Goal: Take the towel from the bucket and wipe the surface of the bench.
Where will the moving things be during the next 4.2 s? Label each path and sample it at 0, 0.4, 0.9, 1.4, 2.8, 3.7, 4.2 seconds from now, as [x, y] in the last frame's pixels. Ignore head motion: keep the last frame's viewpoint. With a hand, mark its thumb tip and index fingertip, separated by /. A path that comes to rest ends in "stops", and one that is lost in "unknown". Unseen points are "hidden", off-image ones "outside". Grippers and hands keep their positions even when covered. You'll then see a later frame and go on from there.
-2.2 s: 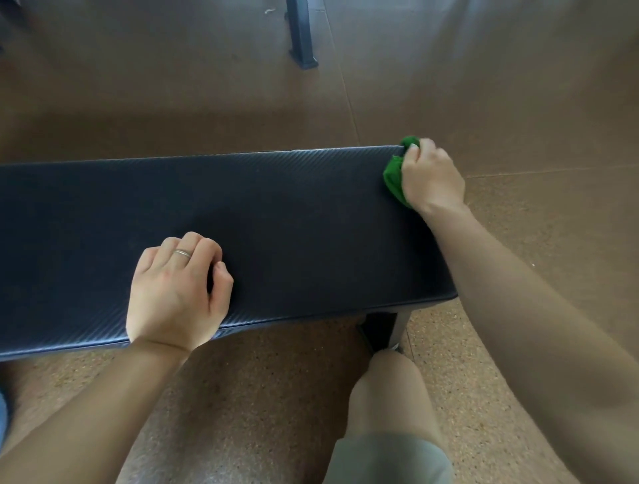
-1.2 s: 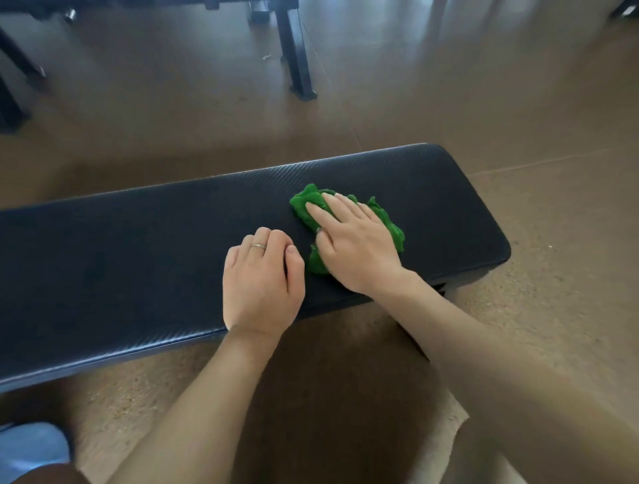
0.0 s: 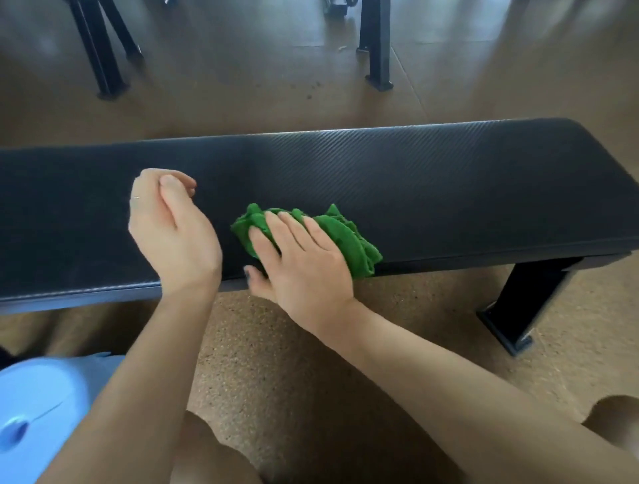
green towel: [312, 237] [430, 238] [377, 212] [458, 179] [534, 203] [542, 172] [401, 197]
left hand: [162, 188]/[191, 189] [272, 184]/[289, 191] [327, 181]/[331, 193] [368, 192]/[358, 208] [362, 193]/[354, 207] [359, 191]/[353, 206] [347, 188]/[346, 196]
right hand: [262, 257]/[271, 231] [397, 245]/[400, 216] [329, 194]/[313, 172] [427, 160]/[420, 146] [533, 184]/[521, 170] [530, 138]/[549, 132] [377, 185]/[358, 166]

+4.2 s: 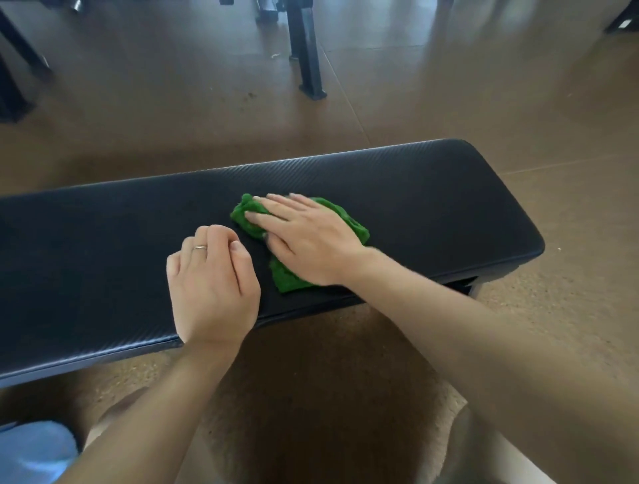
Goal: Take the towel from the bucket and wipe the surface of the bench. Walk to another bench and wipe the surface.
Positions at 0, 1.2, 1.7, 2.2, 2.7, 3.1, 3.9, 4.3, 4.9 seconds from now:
green towel: [300, 237] [301, 293] outside hidden hidden outside outside outside outside
left hand: [227, 243]/[233, 248] [133, 253]/[161, 256] outside unknown
right hand: [270, 230]/[254, 208] [298, 308]/[269, 283] unknown

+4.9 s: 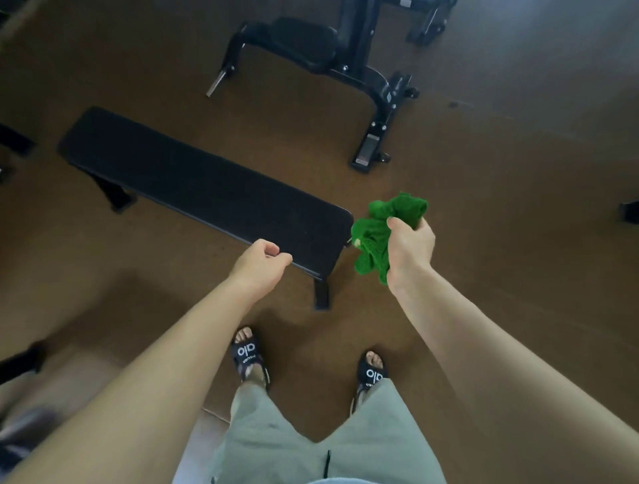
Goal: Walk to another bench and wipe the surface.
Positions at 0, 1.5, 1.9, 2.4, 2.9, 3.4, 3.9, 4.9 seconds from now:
green towel: [382, 232] [310, 236] [318, 220] [336, 233] [330, 227] [319, 235] [302, 252] [328, 236]
left hand: [286, 250]/[278, 245] [279, 229]/[281, 222] stops
right hand: [390, 221]/[390, 208] [296, 226]/[307, 213] [305, 207]/[314, 194] [329, 221]/[345, 215] [318, 214]/[330, 203] [309, 225]/[317, 213] [291, 246]/[301, 232] [323, 228]/[339, 219]

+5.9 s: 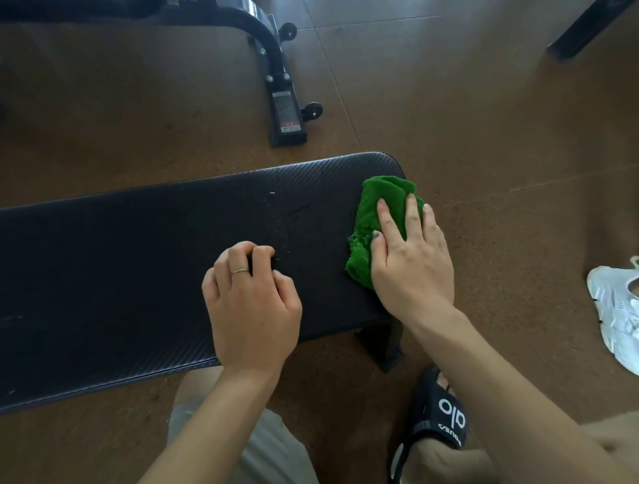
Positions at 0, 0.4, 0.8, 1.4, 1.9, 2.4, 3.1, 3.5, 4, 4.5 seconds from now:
green towel: [383, 230] [288, 200] [254, 264] [189, 227] [299, 251] [325, 287] [256, 318] [202, 321] [82, 347] [17, 360]
left hand: [272, 275]/[265, 259] [261, 272]/[261, 263] [117, 275]/[118, 276] [117, 282]/[126, 281] [114, 281]/[125, 283] [103, 285]/[122, 289] [104, 282]/[125, 288] [96, 278]/[124, 283] outside outside
right hand: [380, 234]/[387, 199] [256, 201]/[259, 168] [220, 274]/[212, 235] [153, 237]/[144, 203] [273, 258]/[284, 218] [302, 295]/[308, 255] [262, 351]/[230, 300] [178, 368]/[154, 306] [61, 400]/[24, 344] outside

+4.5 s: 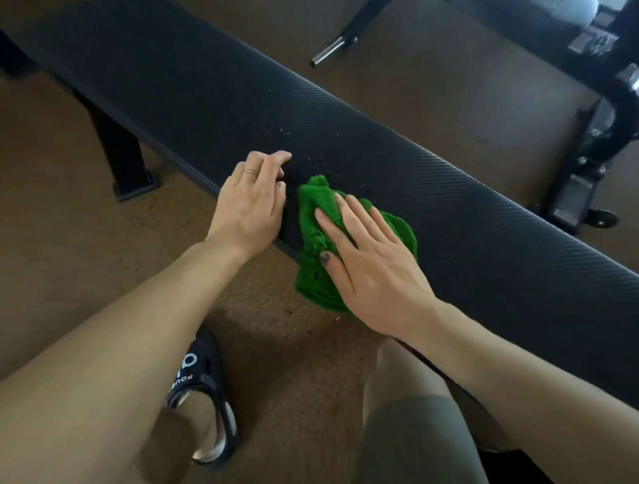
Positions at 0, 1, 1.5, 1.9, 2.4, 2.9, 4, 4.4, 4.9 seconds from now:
green towel: [349, 242] [343, 225] [339, 202] [340, 140] [420, 185] [414, 224] [465, 281] [453, 193] [450, 186]
left hand: [278, 183]/[281, 162] [271, 183]/[276, 183] [274, 188]/[273, 186] [271, 189]/[272, 188] [268, 189]/[270, 189] [268, 189]/[271, 189] [342, 210]/[349, 193] stops
right hand: [329, 253]/[324, 212] [319, 216]/[313, 181] [318, 204]/[315, 171] [329, 123]/[328, 103] [404, 165]/[415, 136] [395, 220]/[400, 188] [446, 286]/[458, 250] [441, 184]/[451, 157] [442, 173]/[448, 148]

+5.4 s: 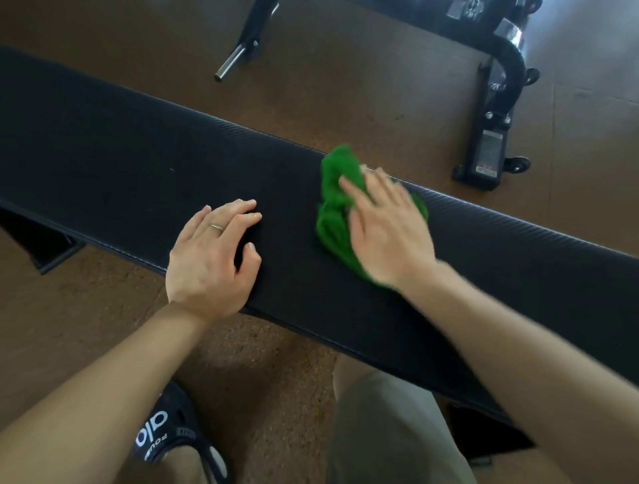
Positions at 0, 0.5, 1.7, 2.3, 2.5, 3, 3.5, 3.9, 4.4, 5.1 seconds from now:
green towel: [365, 216] [349, 270] [310, 286] [298, 272] [314, 261] [266, 152] [402, 196] [282, 157] [268, 186] [187, 244]
left hand: [246, 238]/[252, 216] [247, 239]/[253, 217] [253, 241]/[257, 219] [211, 199]/[217, 191] [211, 203]/[218, 191] [207, 203]/[216, 191] [209, 205]/[215, 192] [207, 205]/[213, 193] [197, 190]/[205, 190] [134, 183]/[128, 202]
right hand: [352, 209]/[346, 180] [334, 267]/[329, 231] [289, 296]/[300, 255] [275, 267]/[306, 235] [301, 245]/[327, 217] [249, 129]/[265, 137] [396, 164]/[403, 185] [274, 141]/[292, 136] [242, 181]/[267, 155] [160, 267]/[182, 219]

